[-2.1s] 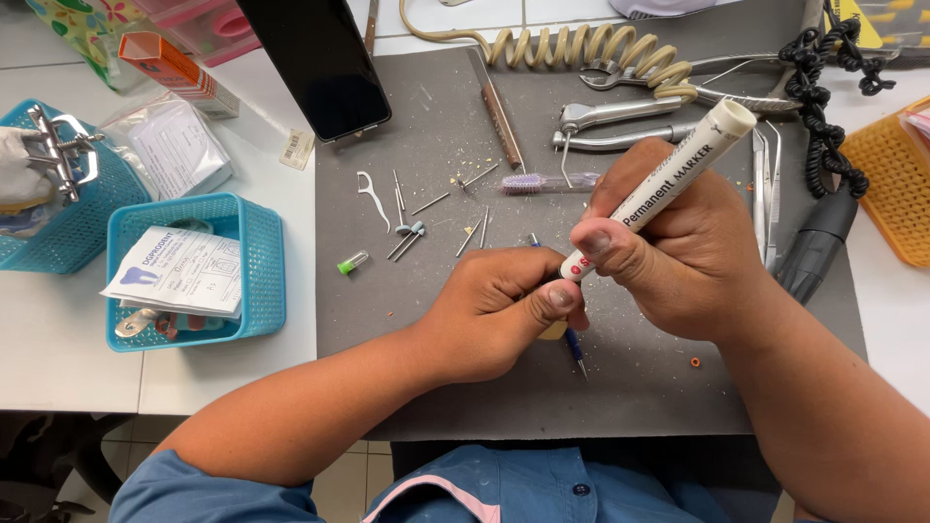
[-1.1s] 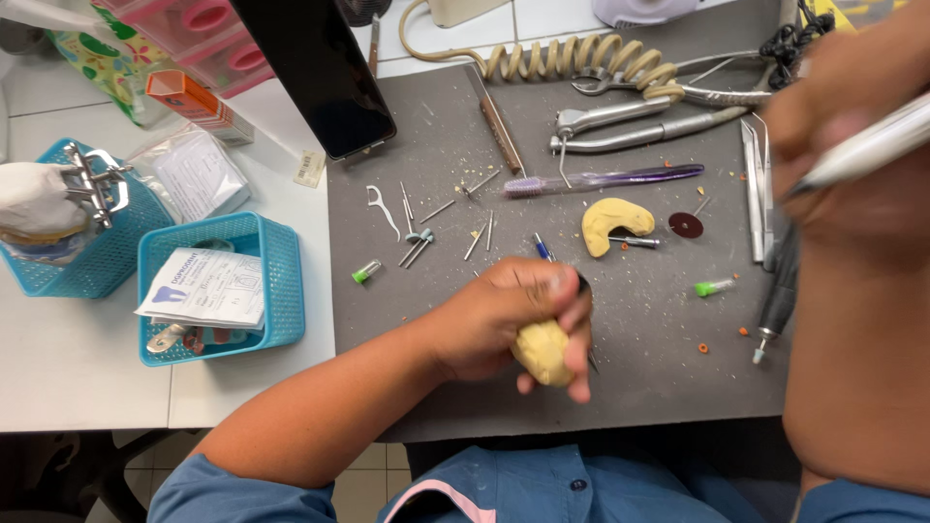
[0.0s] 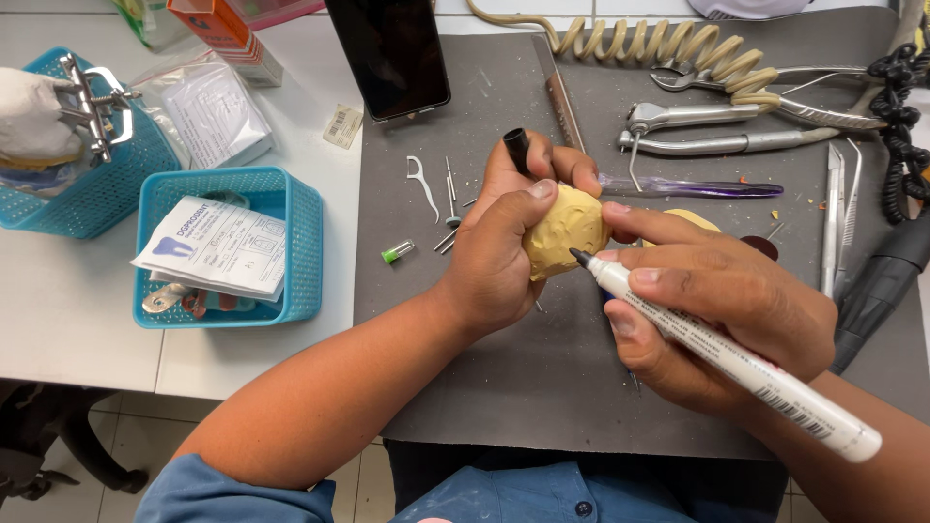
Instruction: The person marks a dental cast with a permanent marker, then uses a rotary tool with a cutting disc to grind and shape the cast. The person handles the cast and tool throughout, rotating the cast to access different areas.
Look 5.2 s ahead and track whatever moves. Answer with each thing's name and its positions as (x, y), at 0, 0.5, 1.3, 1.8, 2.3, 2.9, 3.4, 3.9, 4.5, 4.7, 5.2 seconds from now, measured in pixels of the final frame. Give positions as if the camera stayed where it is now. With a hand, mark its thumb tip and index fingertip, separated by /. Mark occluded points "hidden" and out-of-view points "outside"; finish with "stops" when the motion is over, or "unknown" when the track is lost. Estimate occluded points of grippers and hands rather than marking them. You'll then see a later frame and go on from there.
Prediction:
white permanent marker: (727, 356) (699, 357) (720, 368) (726, 368) (740, 369) (830, 222) (725, 235) (740, 242) (846, 260) (818, 283) (786, 298)
black marker cap: (517, 150) (520, 153) (519, 157) (520, 158) (519, 160) (500, 142) (503, 138) (532, 160) (512, 153) stops
rounded yellow dental cast: (564, 230) (565, 233) (565, 239) (565, 242) (564, 243) (548, 217) (547, 208) (556, 221) (542, 212) stops
horseshoe-shaped yellow dental cast: (692, 221) (692, 221) (692, 221) (692, 221) (692, 221) (692, 221) (676, 234) (652, 217) (633, 198) (627, 192) (622, 193)
left hand: (541, 192)/(542, 179) (543, 194)/(546, 178) (539, 202)/(546, 180) (540, 202)/(541, 189) (539, 203)/(547, 184) (521, 164)/(526, 154) (522, 151)/(528, 153) (598, 210)/(556, 178) (583, 200)/(538, 175) stops
right hand: (613, 308)/(646, 274) (593, 306)/(619, 272) (602, 308)/(626, 281) (608, 308)/(634, 275) (614, 301)/(635, 276) (732, 179)/(722, 153) (680, 244)/(682, 195) (653, 242)/(687, 197) (726, 232)/(770, 178) (701, 240)/(732, 207) (675, 245)/(691, 213)

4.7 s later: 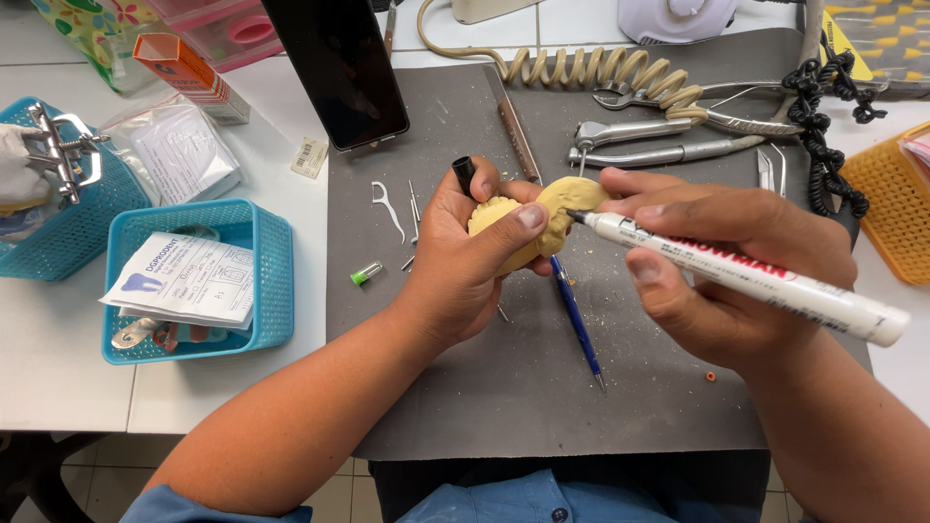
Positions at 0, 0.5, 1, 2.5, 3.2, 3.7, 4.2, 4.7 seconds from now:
white permanent marker: (738, 272) (711, 287) (722, 294) (731, 299) (754, 300) (753, 301) (748, 297) (767, 259)
right hand: (636, 240)/(659, 209) (613, 247)/(623, 216) (625, 250)/(636, 219) (628, 255)/(640, 224) (640, 249)/(659, 222) (642, 251)/(659, 227) (645, 249)/(661, 224) (662, 223)/(681, 201)

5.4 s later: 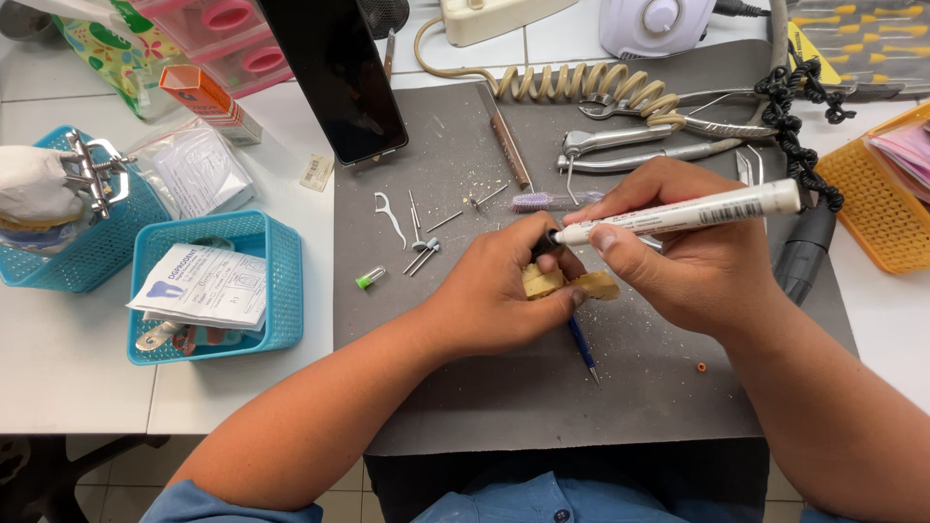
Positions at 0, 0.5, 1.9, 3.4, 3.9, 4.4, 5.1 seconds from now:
white permanent marker: (676, 215) (662, 200) (436, 136) stops
black marker cap: (546, 243) (569, 267) hidden (444, 181) stops
rounded yellow dental cast: (541, 280) (557, 303) (524, 213) (496, 283) (500, 293) stops
horseshoe-shaped yellow dental cast: (593, 286) (596, 312) (587, 190) (648, 179) (600, 205) (559, 203) (571, 209)
left hand: (581, 299)/(547, 268) (581, 326)/(564, 290) (540, 202)/(526, 176) (508, 338)/(543, 273) (605, 233)/(610, 186) (561, 229)/(561, 190) (574, 236)/(574, 196)
right hand: (601, 235)/(604, 225) (601, 243)/(611, 242) (490, 92)/(517, 106) (650, 218)/(704, 167) (641, 275)/(720, 176) outside outside

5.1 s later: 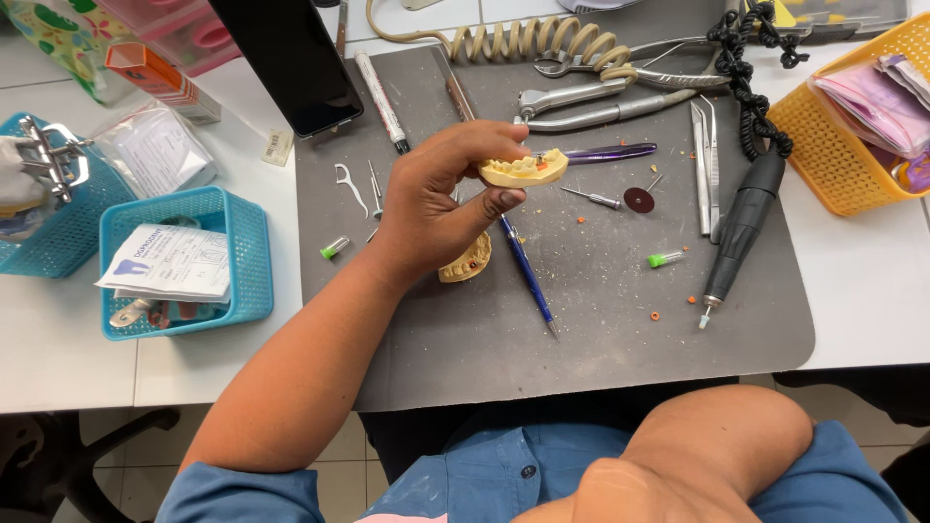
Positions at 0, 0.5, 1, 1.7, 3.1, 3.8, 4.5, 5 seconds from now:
horseshoe-shaped yellow dental cast: (523, 169) (525, 164) (512, 154) (554, 248) stops
black rotary tool handpiece: (743, 225) (743, 225) (743, 225) (772, 192) (687, 118) (683, 108) stops
reddish-brown cutting disc on mandrel: (638, 200) (638, 200) (638, 200) (638, 200) (638, 200) (638, 200) (543, 67) (553, 73)
small pale-tipped grinding bur: (705, 318) (705, 318) (705, 318) (740, 235) (550, 48) hidden hidden hidden
left hand: (525, 194)/(522, 154) (523, 191)/(522, 150) (516, 185)/(513, 141) (580, 278)/(588, 208) (524, 27)/(543, 25) (616, 184)/(619, 86) (541, 79)/(537, 45) (553, 84)/(549, 53)

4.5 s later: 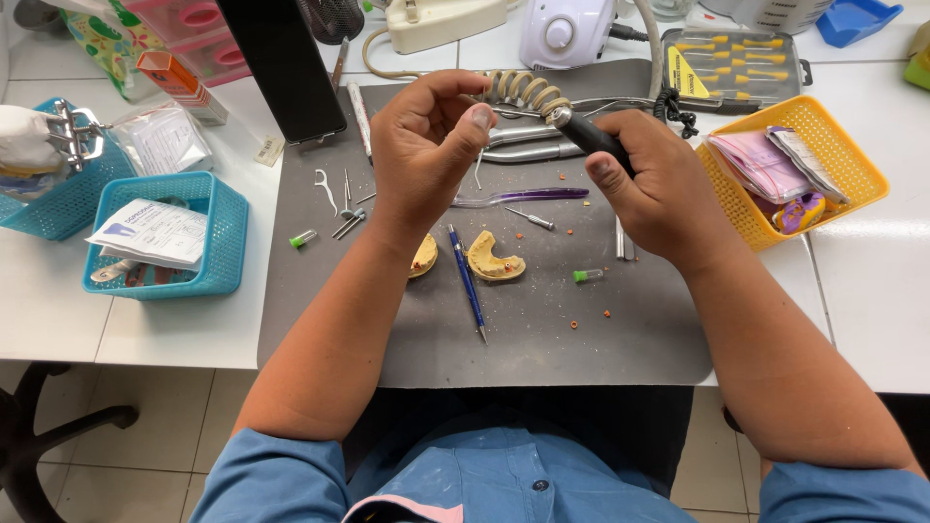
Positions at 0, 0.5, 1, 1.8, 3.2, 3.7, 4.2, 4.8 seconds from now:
black rotary tool handpiece: (593, 139) (589, 144) (589, 146) (586, 153) (617, 124) (611, 111) (604, 95) (621, 109)
reddish-brown cutting disc on mandrel: (484, 102) (489, 107) (490, 107) (515, 124) hidden hidden hidden (583, 59)
left hand: (483, 111)/(483, 85) (492, 116)/(491, 92) (493, 120)/(490, 95) (513, 139)/(514, 109) (513, 127)/(495, 100) unknown
right hand: (582, 160)/(599, 137) (572, 166)/(597, 135) (569, 169)/(593, 141) (565, 177)/(595, 138) (597, 131)/(634, 105) unknown

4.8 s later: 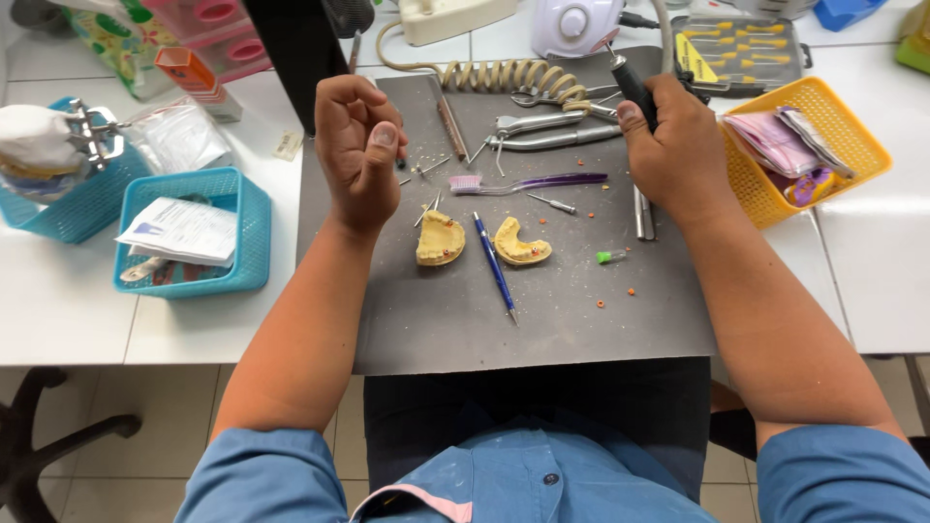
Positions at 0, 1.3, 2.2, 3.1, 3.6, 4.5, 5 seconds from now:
horseshoe-shaped yellow dental cast: (519, 245) (519, 245) (519, 245) (507, 172) (529, 156) (495, 153) (490, 161)
black rotary tool handpiece: (636, 94) outside (638, 99) (633, 113) (611, 120) (588, 113) (569, 132)
reddish-brown cutting disc on mandrel: (607, 45) hidden (610, 68) (618, 79) (585, 79) (546, 89) (522, 128)
left hand: (385, 121)/(375, 102) (404, 109)/(396, 90) (480, 219)/(484, 190) (494, 183)/(495, 172) (513, 171)/(508, 151) (471, 161)/(486, 152) (481, 180)/(475, 163)
right hand: (619, 95)/(638, 94) outside (624, 113)/(636, 106) (608, 111)/(628, 122) (562, 161)/(595, 127) (530, 185)/(595, 138) (524, 206)/(576, 147)

